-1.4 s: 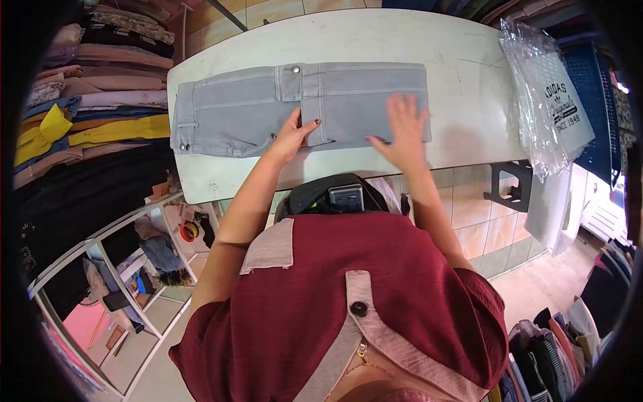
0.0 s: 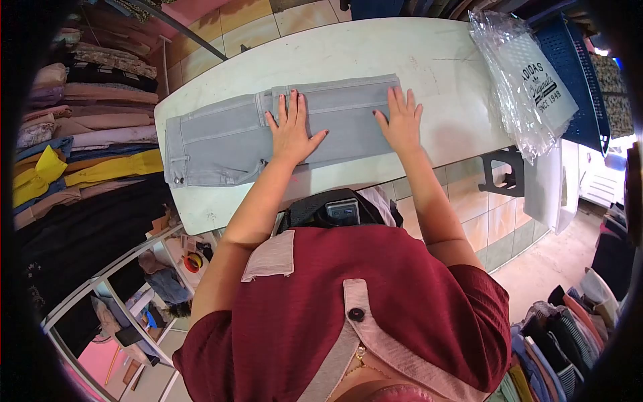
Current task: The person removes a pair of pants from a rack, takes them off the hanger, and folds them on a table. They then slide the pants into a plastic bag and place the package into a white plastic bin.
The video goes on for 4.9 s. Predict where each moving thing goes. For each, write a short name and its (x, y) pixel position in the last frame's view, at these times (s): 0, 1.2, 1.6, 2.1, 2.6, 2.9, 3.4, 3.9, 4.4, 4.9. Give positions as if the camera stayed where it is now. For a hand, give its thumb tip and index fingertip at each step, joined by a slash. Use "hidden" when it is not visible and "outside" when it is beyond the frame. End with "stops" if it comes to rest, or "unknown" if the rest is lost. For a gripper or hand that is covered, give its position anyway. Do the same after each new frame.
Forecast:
light gray pants: (283, 131) (271, 134) (270, 135) (330, 120) (347, 119) (351, 105) (376, 109) stops
left hand: (324, 131)/(301, 95) (182, 190)/(177, 198) (181, 159)/(179, 158) (302, 177)/(294, 142) (291, 162)/(297, 135) (300, 96)/(291, 76) (347, 144)/(331, 122) (341, 110)/(327, 90) (348, 75)/(336, 69) (355, 68)/(341, 64)
right hand: (376, 113)/(387, 89) (297, 121)/(294, 89) (289, 131)/(283, 100) (393, 99)/(382, 98) (401, 126)/(402, 114) (401, 90)/(405, 77) (389, 95)/(404, 67) (395, 85)/(405, 72) (413, 64)/(421, 53) (411, 54)/(405, 50)

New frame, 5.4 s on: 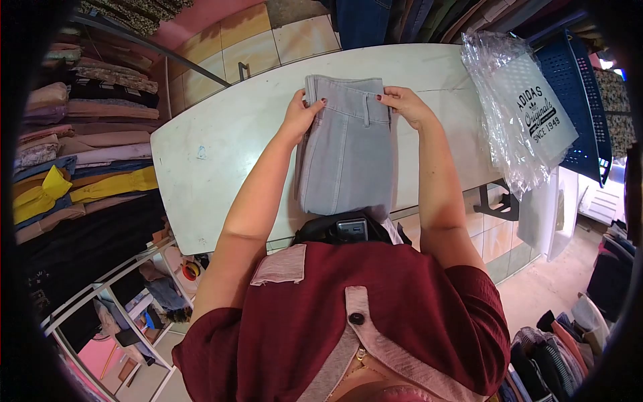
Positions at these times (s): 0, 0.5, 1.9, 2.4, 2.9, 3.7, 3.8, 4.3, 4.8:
light gray pants: (347, 145) (355, 144) (351, 148) (355, 150) (346, 138) (341, 141) (338, 137) (343, 131) (359, 125)
left hand: (323, 98)/(314, 90) (334, 104)/(323, 95) (304, 183)/(294, 172) (341, 189)/(315, 160) (330, 181)/(313, 154) (319, 127)/(317, 107) (319, 125)/(314, 106) (315, 122)/(308, 104) (332, 123)/(321, 107)
right hand: (378, 98)/(377, 92) (377, 102)/(385, 86) (344, 120)/(345, 97) (337, 122)/(332, 100) (350, 167)/(350, 138) (344, 128)/(350, 103) (343, 125)/(348, 99) (407, 136)/(405, 121) (530, 113)/(528, 110)

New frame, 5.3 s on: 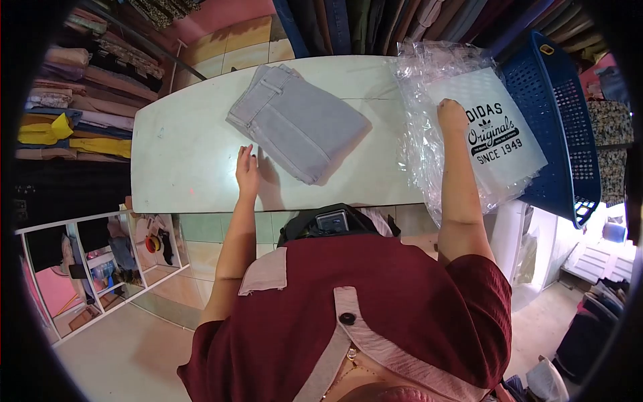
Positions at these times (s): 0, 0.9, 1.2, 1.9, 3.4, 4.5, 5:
light gray pants: (298, 123) (298, 123) (298, 123) (298, 123) (311, 130) (292, 118) (277, 123)
frosted Adidas plastic bag: (488, 131) (486, 132) (487, 134) (481, 128) (264, 91) (179, 168) (179, 154)
left hand: (253, 157)/(250, 143) (223, 162)/(225, 152) (205, 156)/(208, 148) (203, 136)/(208, 129) (207, 105)/(207, 103) (211, 191)/(207, 181) (203, 184)/(201, 174)
right hand: (439, 107)/(445, 105) (428, 91)/(439, 94) (426, 83)/(442, 89) (457, 84)/(458, 78) (296, 165)/(316, 141) (329, 152)/(321, 132) (233, 173)/(223, 162)

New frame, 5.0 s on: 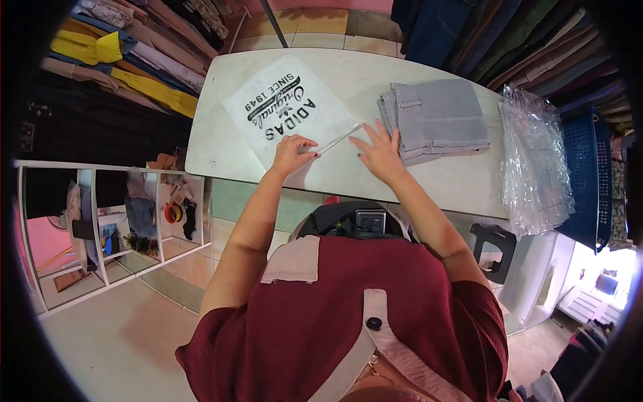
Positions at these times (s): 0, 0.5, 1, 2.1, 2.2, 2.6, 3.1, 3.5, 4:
light gray pants: (434, 121) (435, 119) (437, 135) (451, 129) (448, 129) (443, 123) (436, 129) (370, 135) (337, 137)
frosted Adidas plastic bag: (287, 115) (265, 108) (266, 110) (266, 110) (266, 110) (266, 110) (261, 109) (267, 99) (268, 96)
left hand: (313, 156)/(313, 145) (301, 132)/(304, 122) (381, 127)/(376, 125) (432, 165)/(411, 126) (427, 165)/(408, 129) (371, 145)/(380, 126) (297, 137)/(299, 124) (281, 119)/(296, 108) (281, 125)/(299, 112)
right hand: (365, 154)/(358, 139) (402, 119)/(411, 103) (445, 159)/(464, 155) (423, 143)/(441, 134) (424, 148)/(443, 133) (433, 157)/(445, 138) (434, 162)/(444, 144) (411, 182)/(400, 160) (385, 169)/(367, 155)

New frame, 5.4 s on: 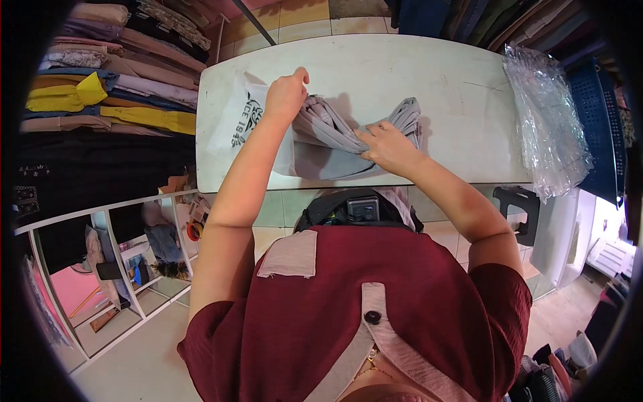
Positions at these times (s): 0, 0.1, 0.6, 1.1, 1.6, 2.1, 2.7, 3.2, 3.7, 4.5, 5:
light gray pants: (344, 143) (343, 145) (342, 142) (344, 136) (344, 137) (341, 136) (335, 123) (333, 123) (324, 112) (304, 100) (299, 104)
frosted Adidas plastic bag: (255, 123) (250, 126) (255, 125) (268, 102) (277, 89) (292, 78) (292, 77) (307, 87) (308, 86) (293, 89) (292, 93)
left hand: (301, 92)/(304, 87) (298, 90)/(299, 88) (313, 102)/(303, 102) (318, 97)/(319, 93) (320, 98)/(326, 90) (302, 113)/(307, 95) (304, 132)/(294, 111) (291, 119)/(320, 110) (318, 148)/(291, 129) (302, 152)/(296, 131) (299, 153)/(302, 143)
right hand: (372, 155)/(366, 154) (371, 156)/(367, 156) (368, 157)/(367, 157) (384, 149)/(363, 140) (376, 164)/(354, 146) (366, 164)/(346, 137) (348, 152)/(345, 124) (341, 149)/(338, 121) (325, 141)/(327, 120) (300, 111)/(303, 89) (295, 129)/(287, 111)

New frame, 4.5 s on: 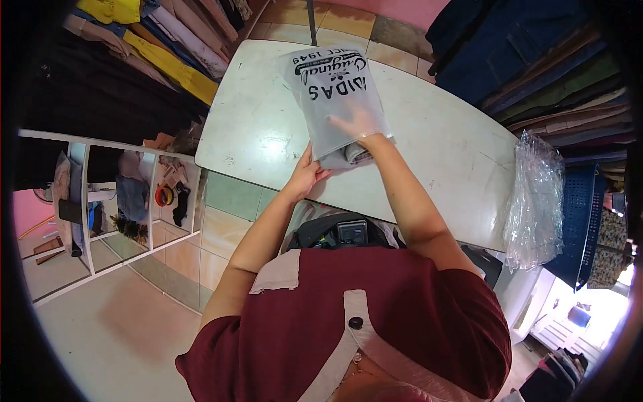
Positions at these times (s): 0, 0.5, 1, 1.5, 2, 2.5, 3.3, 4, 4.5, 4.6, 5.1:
light gray pants: (342, 116) (336, 117) (336, 116) (347, 119) (348, 116) (348, 118) (355, 119) (353, 113) stops
frosted Adidas plastic bag: (336, 100) (332, 104) (335, 106) (343, 107) (343, 107) (345, 111) (356, 111) (354, 107) stops
left hand: (319, 163)/(319, 141) (314, 162)/(319, 153) (318, 166)/(307, 150) (339, 177)/(335, 175) (340, 186)/(336, 183) (348, 186)/(354, 166) (340, 171)/(352, 153) (314, 155)/(311, 146) (315, 164)/(316, 147) (325, 169)/(331, 145) (323, 157)/(330, 133)
right hand: (335, 125)/(344, 104) (323, 139)/(322, 119) (344, 143)/(347, 120) (340, 108)/(340, 99) (342, 115)/(339, 104) (412, 148)/(411, 144) (393, 167)/(400, 158) (369, 166)/(366, 151) (386, 171)/(394, 155) (391, 174)/(401, 157) (380, 170)/(380, 154)

